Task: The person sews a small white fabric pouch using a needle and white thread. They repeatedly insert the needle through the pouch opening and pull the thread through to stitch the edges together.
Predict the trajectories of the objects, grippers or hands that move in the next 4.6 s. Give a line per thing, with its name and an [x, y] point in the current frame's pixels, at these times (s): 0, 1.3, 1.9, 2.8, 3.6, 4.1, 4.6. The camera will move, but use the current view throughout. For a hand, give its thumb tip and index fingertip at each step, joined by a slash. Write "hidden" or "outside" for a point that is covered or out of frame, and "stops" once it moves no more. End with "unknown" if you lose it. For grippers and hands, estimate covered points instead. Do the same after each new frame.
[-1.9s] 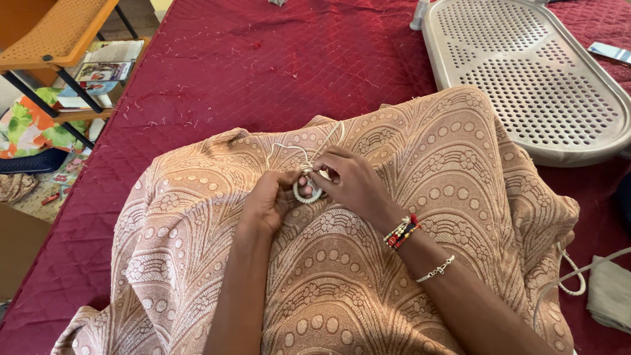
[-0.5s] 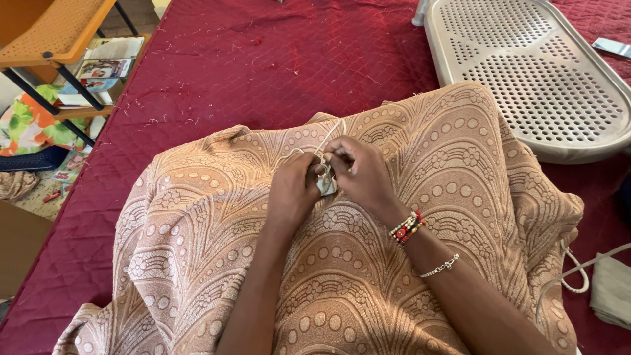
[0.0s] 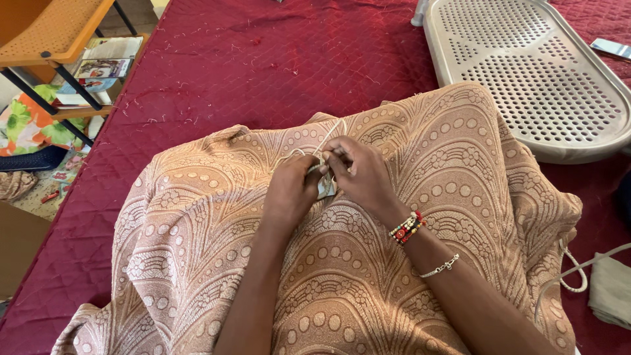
small white pouch with ring: [325, 183] [322, 186] [328, 183] [312, 183] [313, 180] [316, 180] [309, 180]
white thread: [323, 144] [327, 142] [328, 139] [327, 140] [321, 144] [334, 144] [345, 136]
left hand: [324, 169]/[319, 174] [316, 166]/[319, 168] [321, 160]/[317, 174] [305, 156]/[312, 167] [302, 155]/[307, 164] [308, 158]/[311, 169] [294, 155]/[298, 167]
right hand: [323, 156]/[323, 156] [321, 160]/[318, 156] [323, 154]/[322, 154] [313, 178]/[317, 166] [331, 150]/[324, 155] [341, 135]/[333, 144] [385, 120]/[355, 92]

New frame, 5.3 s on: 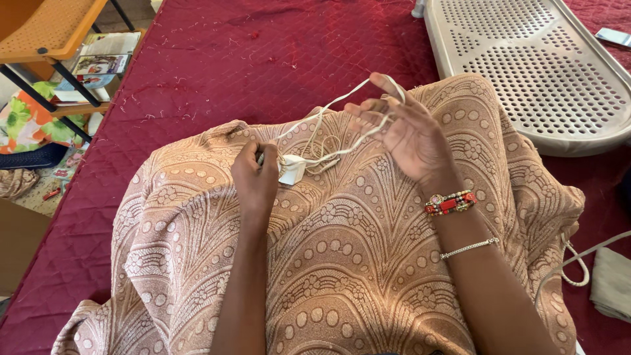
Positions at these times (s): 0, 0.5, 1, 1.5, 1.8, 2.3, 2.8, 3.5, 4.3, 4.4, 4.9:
white thread: [343, 133] [349, 136] [337, 111] [332, 112] [327, 109] [368, 122] [354, 119] [343, 120] [342, 120] [347, 118] [351, 119]
left hand: [270, 148]/[273, 158] [263, 145]/[268, 156] [276, 150]/[281, 161] [271, 147]/[279, 159] [266, 148]/[274, 158] [267, 149]/[274, 161] [273, 148]/[279, 156] [267, 152]/[274, 162] [271, 148]/[278, 159] [274, 149]/[281, 158] [282, 150]/[288, 161]
right hand: [395, 102]/[372, 79] [410, 84]/[374, 72] [387, 71]/[392, 51] [290, 165]/[295, 164] [376, 82]/[373, 89] [447, 48]/[467, 25] [281, 168]/[285, 164] [372, 102]/[368, 102] [326, 133]/[325, 127] [309, 150]/[305, 144] [294, 169]/[292, 157]

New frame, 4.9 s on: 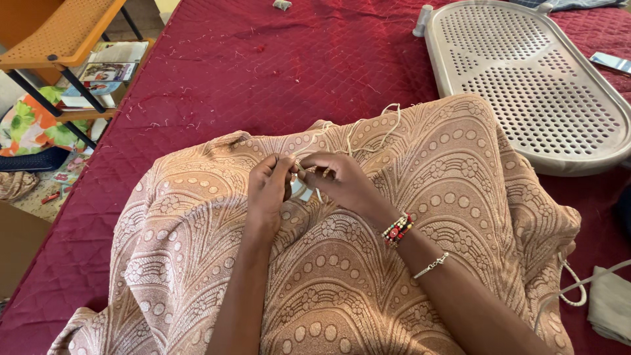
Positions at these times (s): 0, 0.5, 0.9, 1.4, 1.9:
small white pouch with ring: [299, 187] [306, 187] [311, 187] stops
left hand: [288, 160]/[293, 170] [293, 160]/[297, 166] [299, 160]/[300, 157] [302, 168]/[301, 165] [296, 178]/[300, 175]
right hand: [300, 178]/[298, 167] [312, 175]/[306, 169] [313, 171]/[307, 170] stops

